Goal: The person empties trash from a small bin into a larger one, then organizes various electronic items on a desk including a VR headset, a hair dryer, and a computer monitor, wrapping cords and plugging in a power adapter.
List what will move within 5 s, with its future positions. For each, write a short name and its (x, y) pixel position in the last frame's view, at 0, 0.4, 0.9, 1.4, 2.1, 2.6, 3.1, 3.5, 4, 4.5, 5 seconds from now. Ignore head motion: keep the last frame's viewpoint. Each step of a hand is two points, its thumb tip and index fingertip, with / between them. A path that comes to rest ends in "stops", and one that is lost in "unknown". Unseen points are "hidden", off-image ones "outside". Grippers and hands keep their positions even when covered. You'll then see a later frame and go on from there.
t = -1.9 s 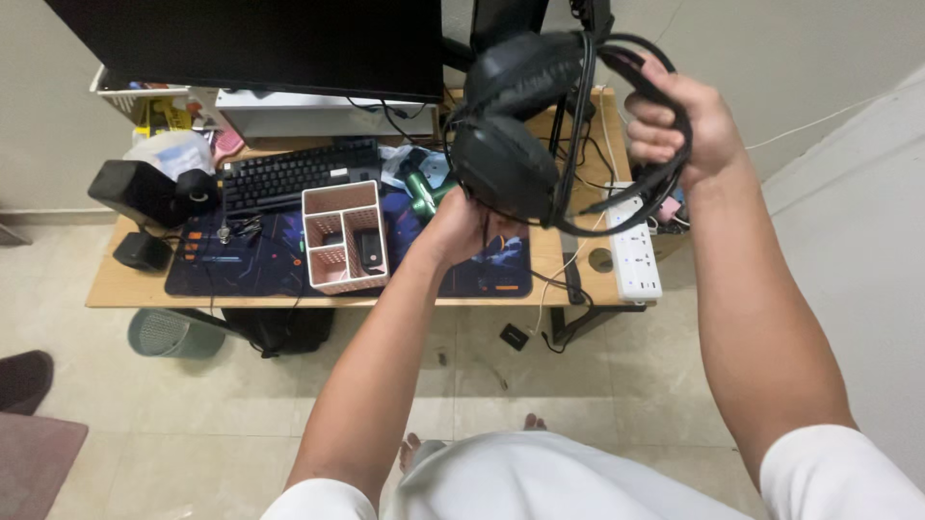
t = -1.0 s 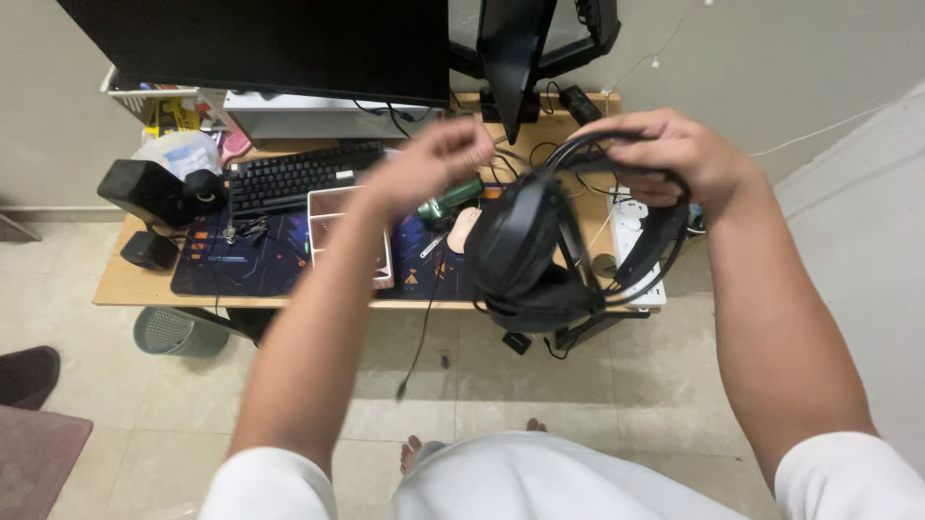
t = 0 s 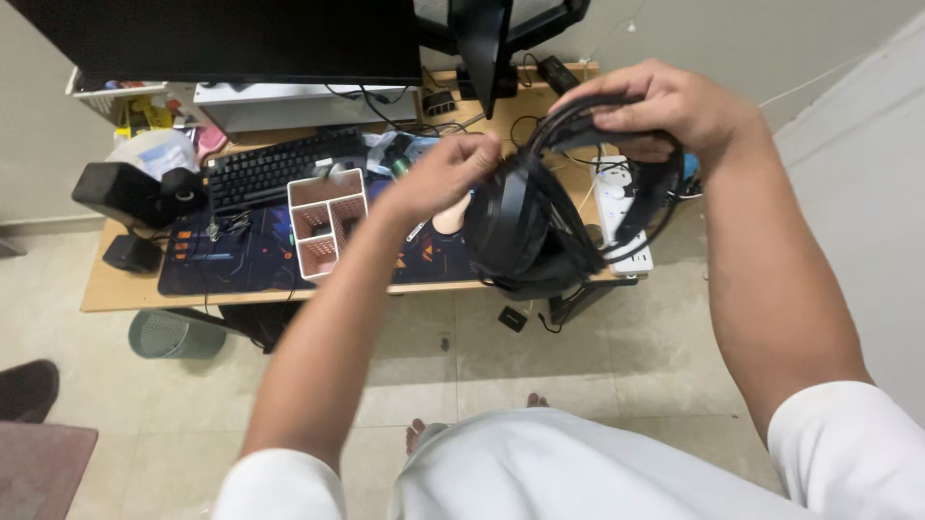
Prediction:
black wired headphones: (567, 202) (533, 180) (544, 161) (538, 202) (565, 199) (660, 137) (641, 164) (621, 171) (637, 142) stops
left hand: (500, 137)/(486, 178) (422, 162)/(490, 163) (452, 178)/(495, 209) (488, 174)/(519, 183) (513, 163)/(545, 168) (618, 92)/(628, 121) (619, 138)/(590, 163) (626, 162)/(607, 172) (650, 142)/(641, 135) (523, 218)/(518, 216) (593, 241)/(589, 232)
right hand: (601, 126)/(559, 114) (592, 91)/(562, 98) (585, 118)/(578, 91) (563, 257)/(535, 201) (610, 170)/(581, 179) (706, 139)/(694, 130) (668, 155)/(663, 158) (643, 166)/(648, 169) (641, 138)/(645, 137) (625, 169)/(625, 173) (629, 191)/(631, 188)

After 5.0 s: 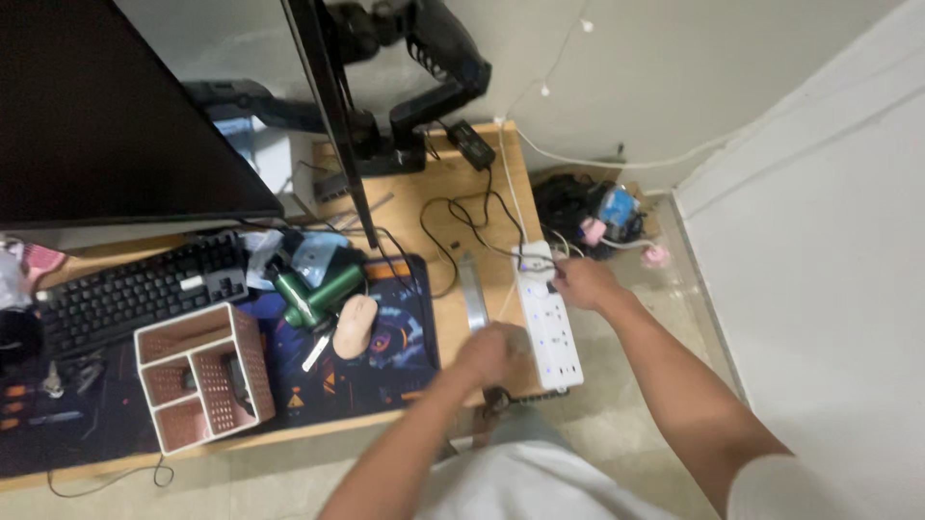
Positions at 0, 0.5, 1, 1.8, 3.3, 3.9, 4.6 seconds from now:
large black monitor: (101, 123) (101, 123) (101, 123) (101, 123) (101, 123) (57, 120) (60, 44)
left hand: (520, 353)/(515, 336) (510, 332)/(501, 331) (504, 260)/(507, 269) (354, 327)/(344, 342) (194, 229)/(195, 221) outside/(51, 238) outside/(5, 155)
right hand: (556, 283)/(558, 276) (562, 252)/(564, 260) (641, 278)/(637, 281) unknown

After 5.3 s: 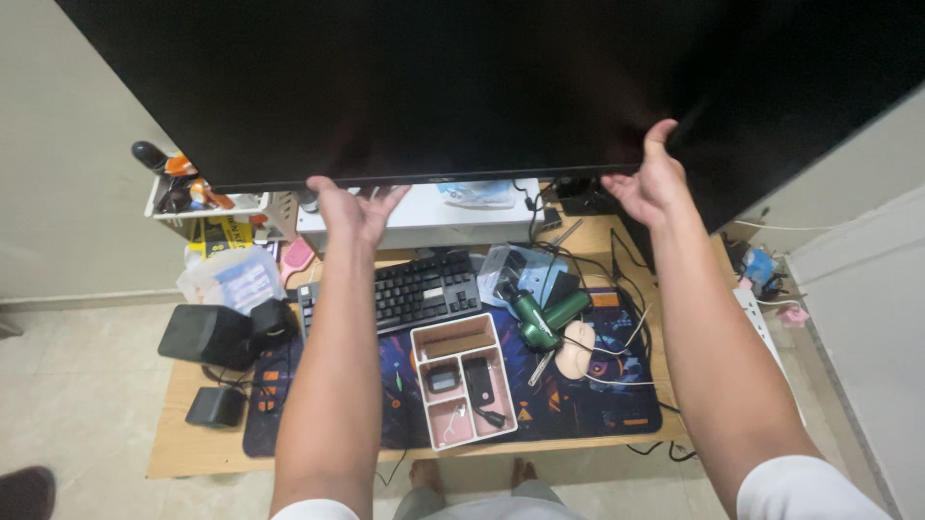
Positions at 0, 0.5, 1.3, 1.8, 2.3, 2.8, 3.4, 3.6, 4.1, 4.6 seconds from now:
large black monitor: (405, 84) (384, 54) (400, 41) stops
black monitor on swivel arm: (781, 101) (781, 101) (781, 101) (781, 101) (781, 101) (781, 101) (781, 101) (749, 87) (744, 58) (818, 37)
thin black monitor cable: (532, 207) (532, 207) (514, 143) (514, 160) (519, 226) (493, 202) (516, 209) (505, 214) stops
left hand: (311, 179)/(352, 159) (306, 135)/(350, 128) (502, 147)/(499, 148) (512, 173)/(509, 175) (494, 223)/(493, 239) (447, 187)/(446, 185) (527, 225)/(496, 210) (575, 231)/(549, 202) (687, 204)/(650, 143) (697, 208)/(672, 149)
right hand: (669, 118)/(623, 134) (647, 81)/(610, 121) (539, 150)/(538, 140) (531, 177)/(530, 168) (534, 248)/(535, 219) (609, 299)/(612, 290) (668, 238)/(658, 234) (662, 225)/(642, 237) (640, 216)/(620, 210) (661, 254)/(665, 250)

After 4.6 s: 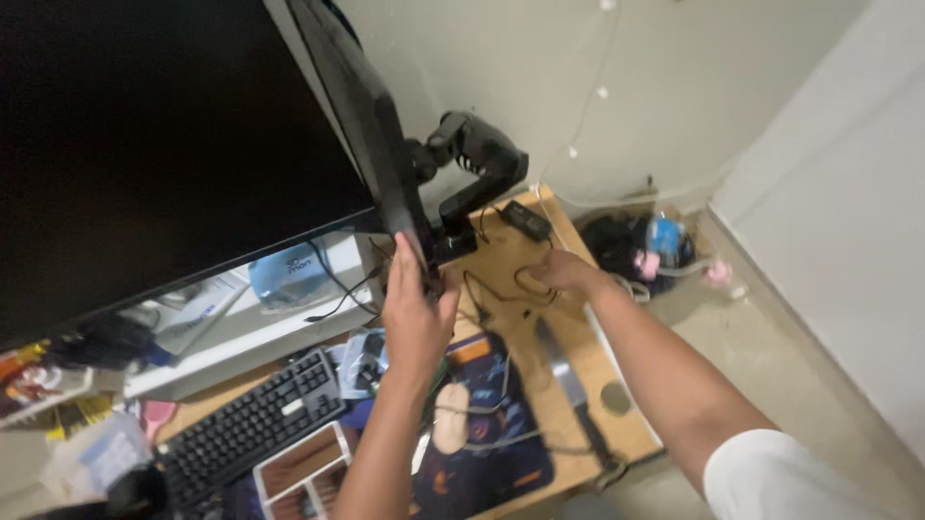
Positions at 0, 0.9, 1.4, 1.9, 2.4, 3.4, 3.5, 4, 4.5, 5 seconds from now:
black power adapter with cord: (526, 221) (537, 206) (683, 168) (819, 102) (881, 130) (877, 62) (767, 137) (584, 263) (583, 296) (639, 251)
black monitor on swivel arm: (369, 137) (390, 172) stops
left hand: (453, 273)/(398, 228) (445, 378)/(400, 363) (572, 323)/(555, 306) (649, 128)/(585, 88) (821, 107)/(772, 104) (607, 299)/(605, 301) (563, 280)/(553, 288) (514, 217)/(516, 221) (508, 197)/(510, 196) (517, 268)/(576, 270)
right hand: (530, 275)/(538, 267) (543, 232)/(555, 213) (690, 182)/(688, 188) (821, 135)/(797, 128) (846, 193)/(765, 154) outside/(799, 53) (813, 119)/(693, 107) (572, 306)/(552, 274) (561, 313)/(536, 275) (605, 238)/(589, 215)

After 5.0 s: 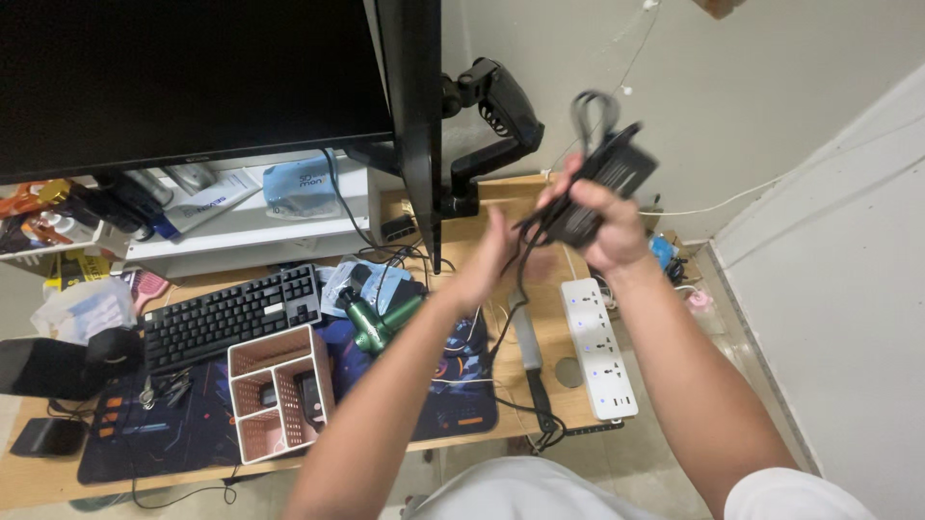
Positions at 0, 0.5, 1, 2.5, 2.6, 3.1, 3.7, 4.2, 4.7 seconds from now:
black power adapter with cord: (596, 191) (659, 168) (572, 223) (608, 210) (618, 209) (615, 211) (571, 275) (531, 293) (541, 276)
left hand: (498, 207)/(551, 229) (476, 253)/(464, 271) (534, 202)/(520, 202) (533, 226)/(540, 243) (553, 268)/(574, 284) (597, 295)/(600, 293) (514, 323)/(536, 292) (514, 259)/(518, 276) (526, 249)/(524, 245)
right hand: (578, 191)/(570, 171) (631, 171)/(630, 152) (562, 223)/(546, 210) (601, 203)/(585, 203) (610, 198)/(596, 196) (605, 212)/(586, 203) (557, 281)/(542, 261) (555, 260)/(523, 264) (573, 208)/(569, 208)

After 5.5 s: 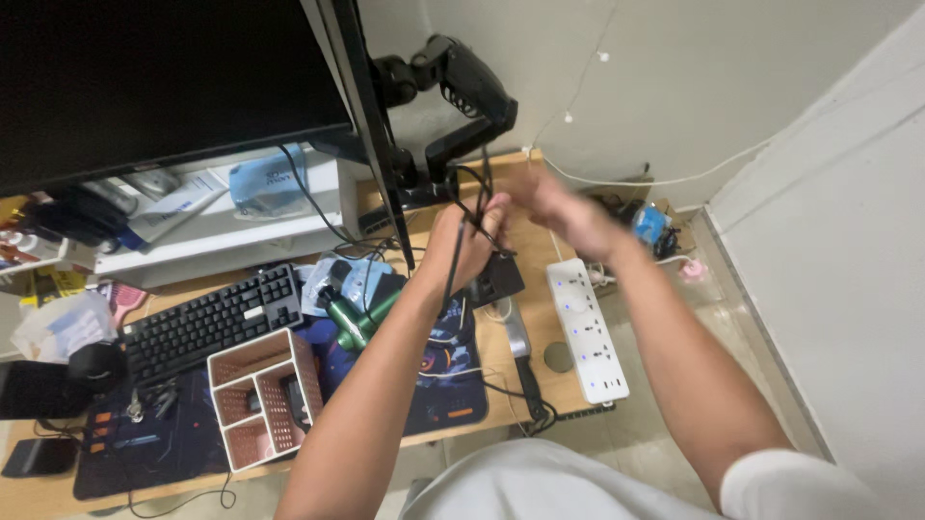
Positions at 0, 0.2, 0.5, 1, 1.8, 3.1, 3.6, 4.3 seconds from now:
black power adapter with cord: (494, 274) (494, 261) (487, 268) (505, 275) (488, 302) (496, 254) (535, 266) (535, 280)
left hand: (505, 207)/(507, 219) (495, 191)/(495, 195) (482, 221)/(471, 209) (497, 221)/(488, 218) (527, 269)/(510, 258) (495, 256)/(477, 254) (533, 274)/(519, 265) (526, 286)/(518, 275)
right hand: (530, 200)/(507, 189) (520, 252)/(509, 251) (558, 262)/(561, 257) (515, 255)/(531, 241) (534, 193)/(547, 208) (538, 314)/(550, 315) (532, 218)/(529, 209) (544, 238)/(543, 232)

